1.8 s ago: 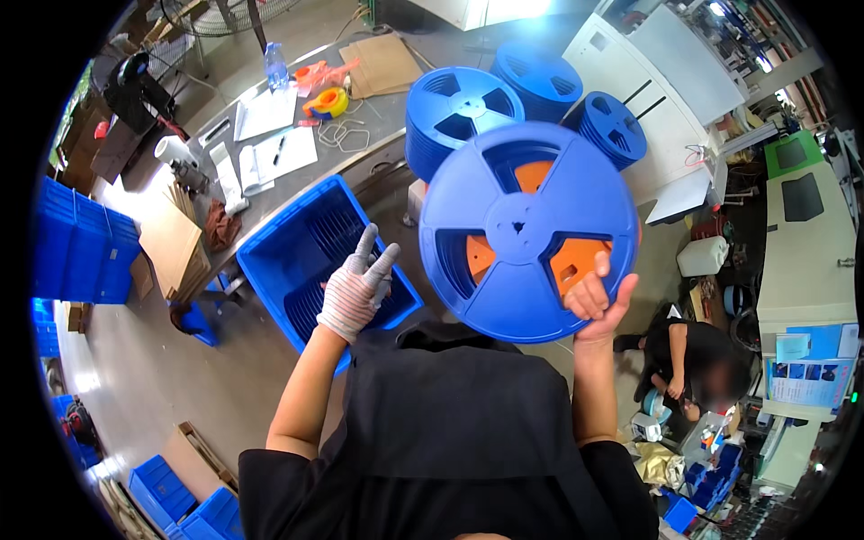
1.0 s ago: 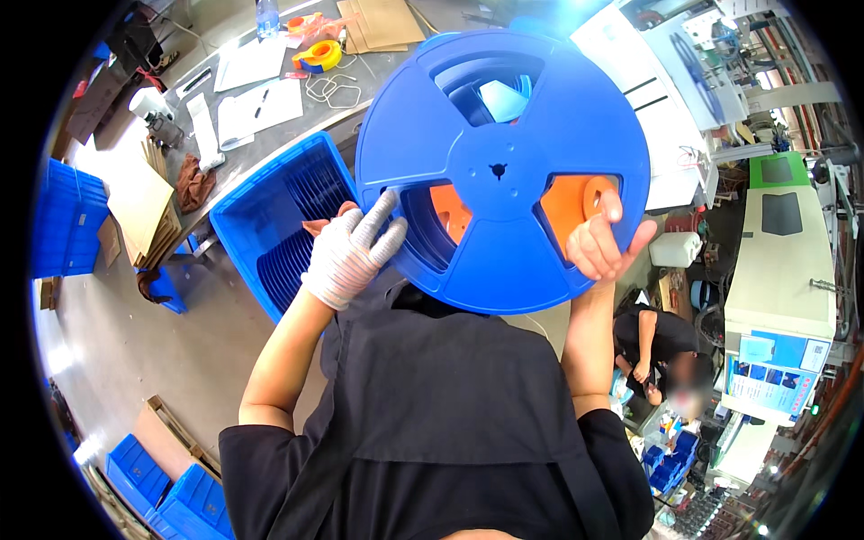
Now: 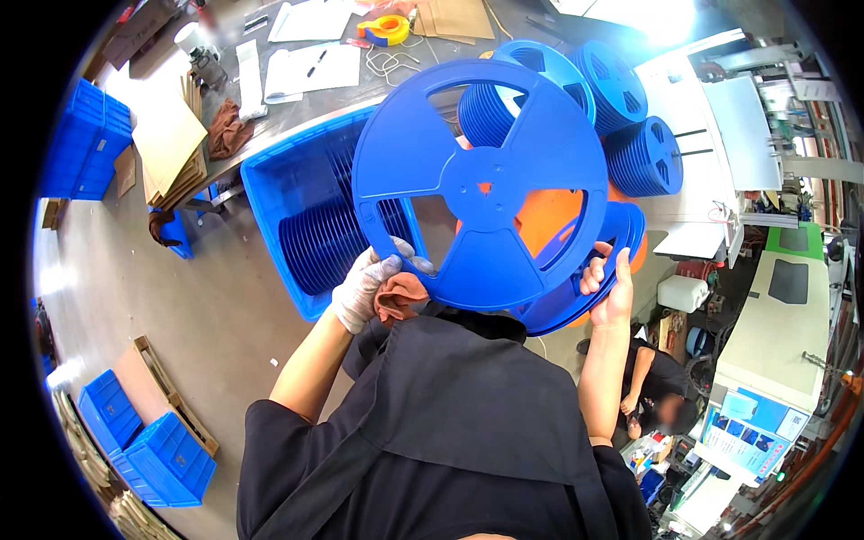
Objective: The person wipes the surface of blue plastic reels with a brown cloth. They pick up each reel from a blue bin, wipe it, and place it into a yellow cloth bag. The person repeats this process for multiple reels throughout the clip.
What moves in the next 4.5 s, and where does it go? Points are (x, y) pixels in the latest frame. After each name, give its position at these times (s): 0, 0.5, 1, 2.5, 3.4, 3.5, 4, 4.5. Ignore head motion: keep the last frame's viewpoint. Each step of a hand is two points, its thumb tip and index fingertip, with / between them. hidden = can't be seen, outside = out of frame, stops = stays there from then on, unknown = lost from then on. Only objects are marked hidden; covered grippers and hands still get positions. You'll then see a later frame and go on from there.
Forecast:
blue plastic reel: (483, 188) (412, 177) (302, 206) hidden hidden hidden hidden hidden
blue plastic reel: (574, 267) (523, 252) (513, 251) (552, 207) (456, 183) (453, 181) (422, 175) (297, 220)
blue plastic reel: hidden hidden hidden hidden (551, 241) (548, 245) (532, 259) (506, 257)
brown wiping cloth: (400, 297) (365, 296) (323, 258) (382, 213) (383, 296) (381, 295) (370, 288) (323, 262)
left hand: (397, 258)/(409, 251) (355, 252)/(363, 247) (306, 238)/(305, 236) (433, 240)/(458, 226) (377, 253)/(391, 249) (375, 249)/(388, 244) (360, 245)/(369, 241) (303, 241)/(304, 240)
right hand: (628, 249)/(599, 244) (580, 233)/(554, 233) (563, 251)/(539, 251) (655, 272)/(628, 238) (592, 234)/(567, 242) (597, 233)/(568, 240) (582, 240)/(556, 255) (557, 246)/(530, 260)

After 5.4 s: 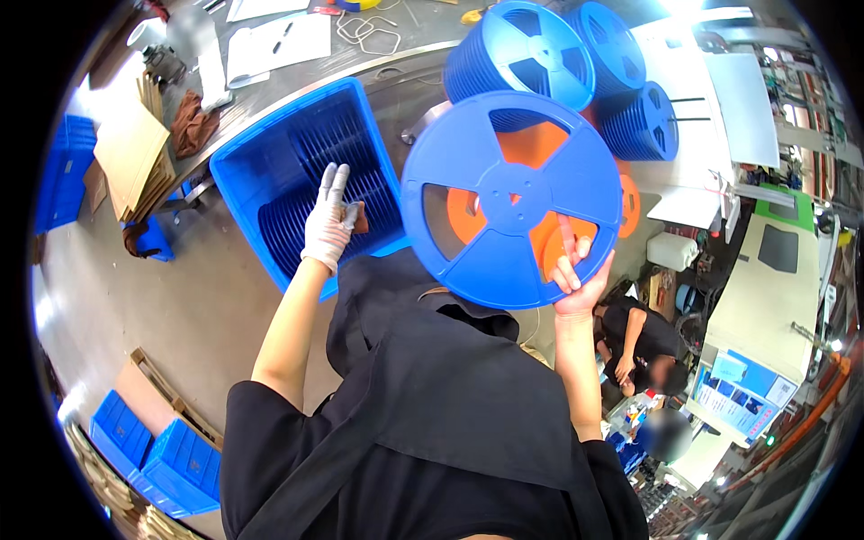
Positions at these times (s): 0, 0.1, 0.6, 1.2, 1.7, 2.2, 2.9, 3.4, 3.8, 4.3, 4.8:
blue plastic reel: (513, 198) (510, 199) (492, 185) (478, 220) (542, 242) (482, 425) (507, 388) (524, 429) (503, 407) (451, 421) (443, 419)
brown wiping cloth: (356, 217) (351, 218) (314, 221) (381, 243) (426, 259) (383, 250) (499, 428) (520, 424) (497, 444) (440, 409) (433, 398)
left hand: (350, 207)/(347, 167) (370, 207)/(385, 177) (371, 226)/(405, 208) (416, 202)/(423, 187) (437, 231)/(433, 213) (410, 241)/(414, 226) (517, 419)/(518, 416) (544, 407)/(540, 405) (514, 440)/(511, 432) (455, 407)/(449, 396) (444, 397)/(438, 387)
right hand: (616, 247)/(586, 254) (613, 246)/(586, 257) (617, 226)/(588, 241) (602, 257)/(573, 283) (619, 313)/(601, 318) (506, 425)/(498, 420) (531, 414)/(520, 409) (532, 459)/(523, 456) (511, 439)/(506, 437) (445, 428)/(448, 432) (422, 439)/(410, 445)

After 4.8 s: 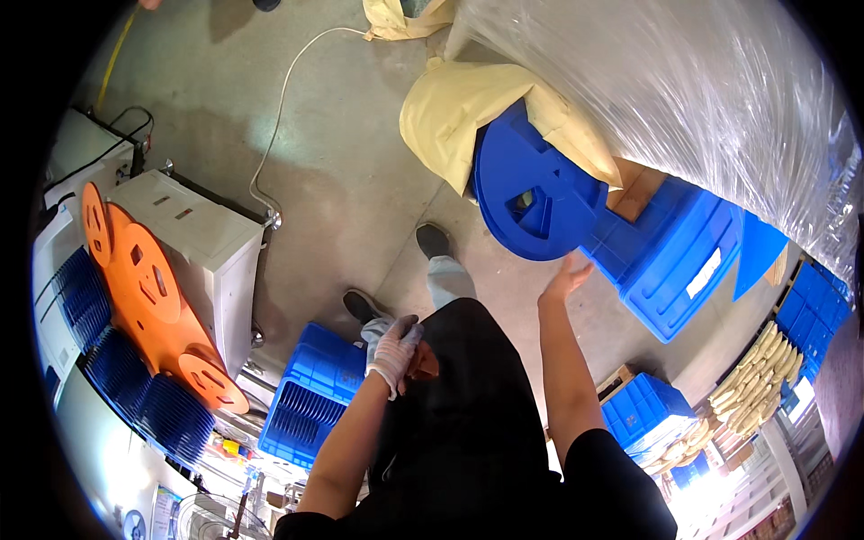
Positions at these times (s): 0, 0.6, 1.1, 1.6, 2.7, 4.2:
blue plastic reel: (537, 186) (523, 127) stops
brown wiping cloth: (423, 362) (445, 361) (432, 192) (430, 191) (369, 267) (420, 244)
yellow woven bag: (479, 121) (479, 121) (468, 120) (465, 117) (493, 139) (489, 129)
left hand: (423, 328)/(419, 320) (448, 328)/(444, 318) (491, 182)/(497, 155) (471, 196)/(478, 178) (429, 259)/(433, 241) (427, 210)/(426, 202)
right hand: (571, 255)/(589, 259) (585, 184)/(561, 173) (560, 171)/(550, 165) (516, 172)/(517, 157) (581, 241)/(571, 226) (602, 188)/(606, 185)

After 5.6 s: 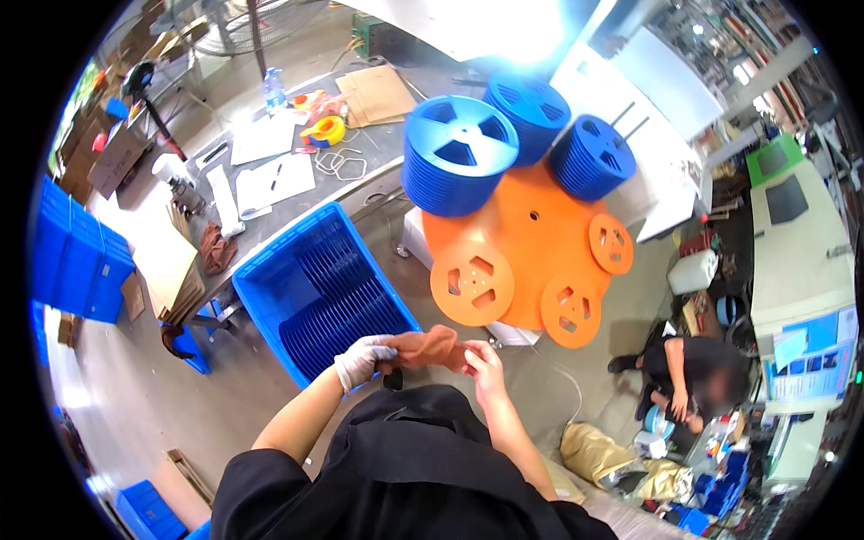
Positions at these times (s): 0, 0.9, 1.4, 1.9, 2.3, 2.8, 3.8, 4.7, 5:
brown wiping cloth: (429, 348) (367, 385) (368, 369) (329, 326) (262, 271) (380, 308) (299, 337) (419, 428) (514, 503)
stack of blue plastic reels: (459, 151) (453, 154) (461, 159) (454, 205) (377, 302) (423, 313) (432, 348) outside outside
blue plastic reel: (464, 131) (452, 124) (459, 133) (385, 200) (315, 311) (372, 324) (391, 343) (503, 450) (556, 529)
blue plastic reel: hidden hidden hidden hidden hidden hidden hidden (543, 535) outside
left hand: (395, 354)/(406, 344) (350, 386)/(357, 380) (355, 369)/(359, 365) (316, 332)/(320, 329) (312, 316)/(306, 299) (390, 339)/(392, 319) (326, 345)/(316, 304) (425, 414)/(429, 396) (536, 493)/(533, 488)
right hand: (466, 353)/(465, 345) (439, 205)/(439, 201) (444, 205)/(443, 192) (496, 195)/(485, 200) (488, 328)/(454, 326) (526, 355)/(501, 351) (540, 417)/(514, 406) outside outside

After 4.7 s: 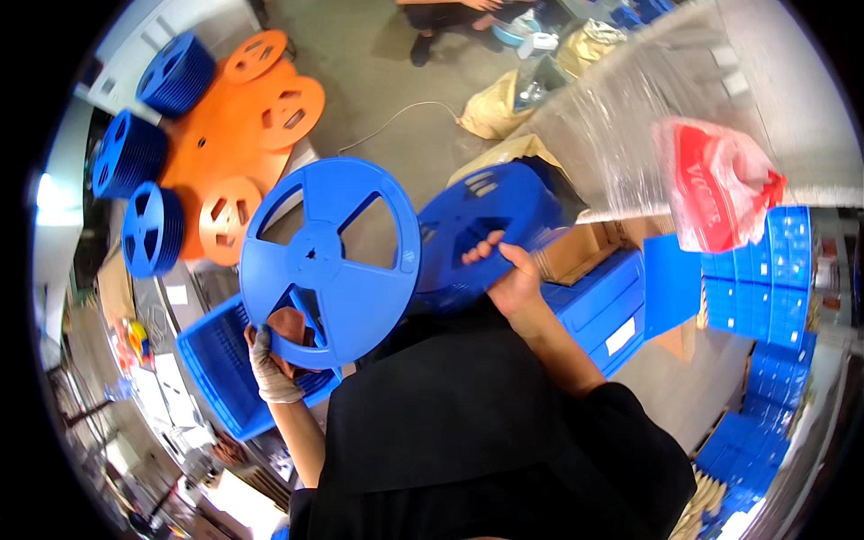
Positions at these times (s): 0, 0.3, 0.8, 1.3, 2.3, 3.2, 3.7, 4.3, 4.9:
brown wiping cloth: (283, 335) (433, 242) (509, 223) (316, 313) (203, 345) (240, 380) (243, 433) (264, 438) (276, 394)
stack of blue plastic reels: (486, 234) (564, 296) (582, 314) (470, 208) (187, 331) (197, 278) (217, 267) (208, 286) (226, 281)
blue plastic reel: (315, 255) (498, 200) (556, 197) hidden hidden hidden hidden hidden hidden
blue plastic reel: (482, 227) (565, 288) (583, 303) (470, 204) (183, 329) (182, 302) (182, 371) (199, 383) (247, 400)
blue plastic reel: hidden hidden hidden hidden hidden hidden (212, 267) (204, 288) (223, 284)
left hand: (259, 330)/(254, 317) (425, 213)/(426, 211) (507, 205)/(500, 198) (302, 304)/(288, 289) (231, 341)/(193, 311) (241, 376)/(223, 361) (225, 431)/(222, 415) (244, 440)/(242, 423) (260, 398)/(262, 400)
right hand: (505, 248)/(495, 239) (594, 322)/(588, 312) (608, 345)/(603, 337) (601, 235)/(580, 242) (181, 293)/(202, 302) (147, 223)/(162, 237) (197, 228)/(201, 240) (190, 260)/(199, 264) (219, 264)/(229, 261)

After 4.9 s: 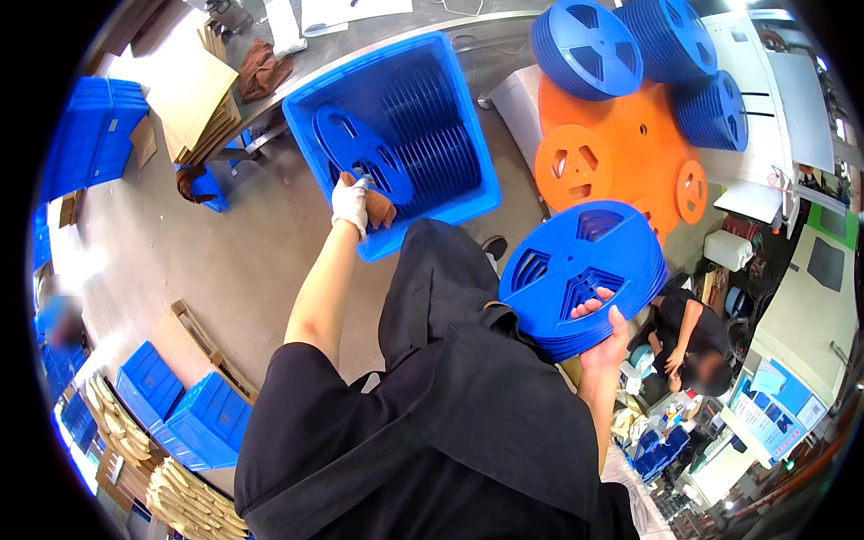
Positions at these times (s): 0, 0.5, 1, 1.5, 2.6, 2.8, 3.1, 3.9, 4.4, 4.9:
brown wiping cloth: (374, 205) (401, 187) hidden hidden hidden (434, 185) (457, 219) (503, 215) (486, 255) (406, 267)
stack of blue plastic reels: (582, 275) (590, 291) (642, 280) (617, 300) (603, 259) (595, 256) (590, 253) (591, 276) (596, 266) (590, 268)
blue plastic reel: (362, 154) (383, 136) hidden hidden hidden hidden hidden hidden hidden hidden
blue plastic reel: (578, 263) (590, 285) (644, 282) (619, 302) (605, 256) (595, 250) (590, 245) (572, 264) (588, 240) (491, 158)
left hand: (366, 177)/(363, 179) (392, 159)/(390, 155) (507, 207)/(513, 200) (513, 185)/(528, 177) (493, 186)/(498, 173) (453, 186)/(453, 156) (476, 269)/(506, 256) (535, 234)/(533, 202) (482, 288)/(511, 273) (399, 223)/(407, 207)
right hand: (614, 308)/(601, 290) (612, 341)/(602, 320) (695, 406)/(682, 395) (669, 395)/(660, 388) (688, 365)/(670, 358) (678, 349)/(660, 339) (677, 335)/(659, 325) (658, 352)/(634, 339) (687, 294)/(666, 276) (631, 275)/(614, 259)

